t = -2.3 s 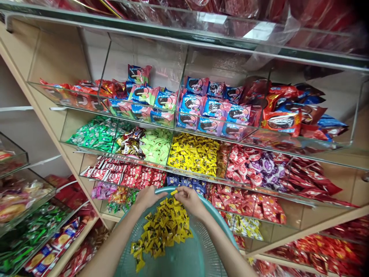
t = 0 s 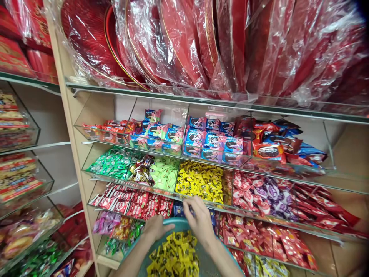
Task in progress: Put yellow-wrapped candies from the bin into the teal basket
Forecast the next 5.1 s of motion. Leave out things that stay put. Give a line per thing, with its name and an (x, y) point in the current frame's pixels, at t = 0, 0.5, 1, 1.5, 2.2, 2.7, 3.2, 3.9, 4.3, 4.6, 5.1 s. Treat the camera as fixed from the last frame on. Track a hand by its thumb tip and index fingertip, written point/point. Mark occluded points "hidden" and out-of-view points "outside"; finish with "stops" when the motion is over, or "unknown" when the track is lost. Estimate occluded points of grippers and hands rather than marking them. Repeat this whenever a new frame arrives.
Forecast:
teal plastic basket: (180, 254) (180, 240) (180, 243) outside outside outside outside outside outside outside outside
small heap of yellow-wrapped candies: (175, 258) (177, 244) (176, 247) (170, 271) (164, 276) (177, 263) (178, 262) (179, 261) (170, 273) (171, 272) (179, 262)
yellow-wrapped candy: hidden hidden hidden (186, 216) (173, 236) hidden hidden hidden hidden hidden hidden
right hand: (185, 205)/(182, 205) (187, 177)/(185, 170) (187, 178)/(187, 175) (186, 220)/(187, 216) (175, 239)/(176, 237) outside outside outside (178, 239)/(177, 234) (182, 234)/(181, 227) outside/(152, 274)

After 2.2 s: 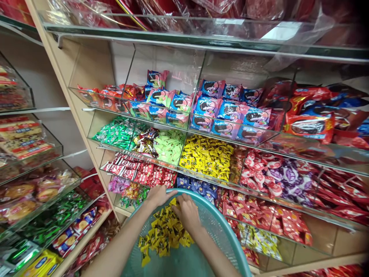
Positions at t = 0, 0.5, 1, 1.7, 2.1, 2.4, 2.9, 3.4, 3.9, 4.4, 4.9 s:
teal plastic basket: (184, 240) (185, 245) (186, 239) (185, 241) (183, 242) (182, 245) (182, 250) (183, 248) stops
small heap of yellow-wrapped candies: (164, 231) (176, 223) (177, 222) (178, 221) (170, 229) (171, 228) (178, 222) (177, 222) (177, 222) (178, 222) (174, 225)
right hand: (176, 205)/(177, 204) (139, 265)/(145, 239) (141, 258)/(142, 246) (143, 248)/(145, 237) (178, 206)/(178, 201) (182, 202)/(182, 196) (152, 238)/(154, 228) (145, 245)/(147, 244) (146, 243)/(147, 241) (144, 247)/(145, 246) (162, 215)/(161, 215)

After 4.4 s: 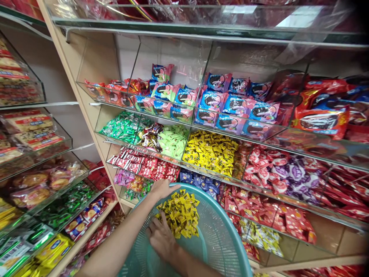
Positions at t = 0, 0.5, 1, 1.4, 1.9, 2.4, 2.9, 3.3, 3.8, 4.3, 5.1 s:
teal plastic basket: (184, 237) (185, 236) (185, 233) (186, 231) (185, 224) (185, 227) (184, 233) (185, 233) (186, 232) (185, 229) (186, 226)
small heap of yellow-wrapped candies: (180, 214) (177, 217) (175, 216) (177, 217) (177, 217) (177, 217) (177, 217) (175, 218) (174, 219) (177, 218) (177, 217)
right hand: (147, 235)/(149, 234) (165, 207)/(164, 207) (166, 205)/(166, 199) (187, 179)/(186, 181) (192, 157)/(197, 162) (198, 158)/(199, 160) (195, 183)/(193, 184) (189, 202)/(182, 207) (185, 201)/(180, 199) (198, 165)/(197, 166) (204, 167)/(201, 161)

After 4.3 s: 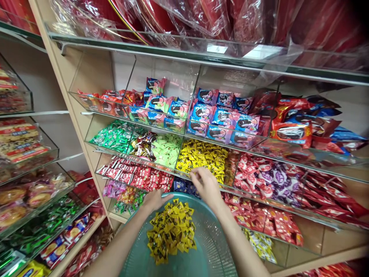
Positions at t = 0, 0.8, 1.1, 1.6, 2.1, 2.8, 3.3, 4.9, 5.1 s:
yellow-wrapped candy: hidden hidden hidden hidden hidden (196, 169) (183, 192) hidden hidden
right hand: (192, 173)/(191, 175) (197, 175)/(195, 169) (197, 176)/(196, 170) (196, 175)/(195, 171) (192, 175)/(197, 177) (193, 173)/(194, 168) (184, 197)/(182, 189) unknown

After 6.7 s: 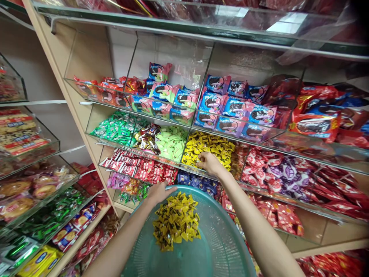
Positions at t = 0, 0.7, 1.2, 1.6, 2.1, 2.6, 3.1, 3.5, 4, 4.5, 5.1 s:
yellow-wrapped candy: hidden (189, 189) (187, 201) hidden hidden hidden hidden hidden hidden hidden hidden
yellow-wrapped candy: hidden hidden hidden hidden hidden hidden hidden (200, 163) (193, 170) (179, 199) (177, 200)
right hand: (197, 163)/(198, 160) (190, 194)/(189, 191) (187, 204)/(186, 199) (185, 205)/(185, 199) (185, 195)/(189, 192) (198, 159)/(198, 157) (194, 167)/(195, 164) (197, 159)/(199, 155) (197, 170)/(195, 167) (182, 192)/(182, 193) (181, 196)/(181, 196)

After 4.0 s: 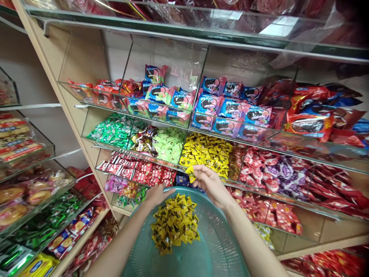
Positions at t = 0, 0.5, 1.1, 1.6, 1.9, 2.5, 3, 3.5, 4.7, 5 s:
yellow-wrapped candy: (191, 172) (177, 202) (175, 203) (171, 205) (171, 206) hidden hidden hidden hidden hidden
right hand: (195, 172)/(192, 169) (180, 195)/(181, 196) (179, 198)/(180, 198) (175, 210)/(175, 202) (175, 213)/(174, 202) (186, 215)/(182, 210) (184, 217)/(180, 211) (182, 214)/(179, 209) (190, 168)/(193, 168) (195, 167)/(194, 168)

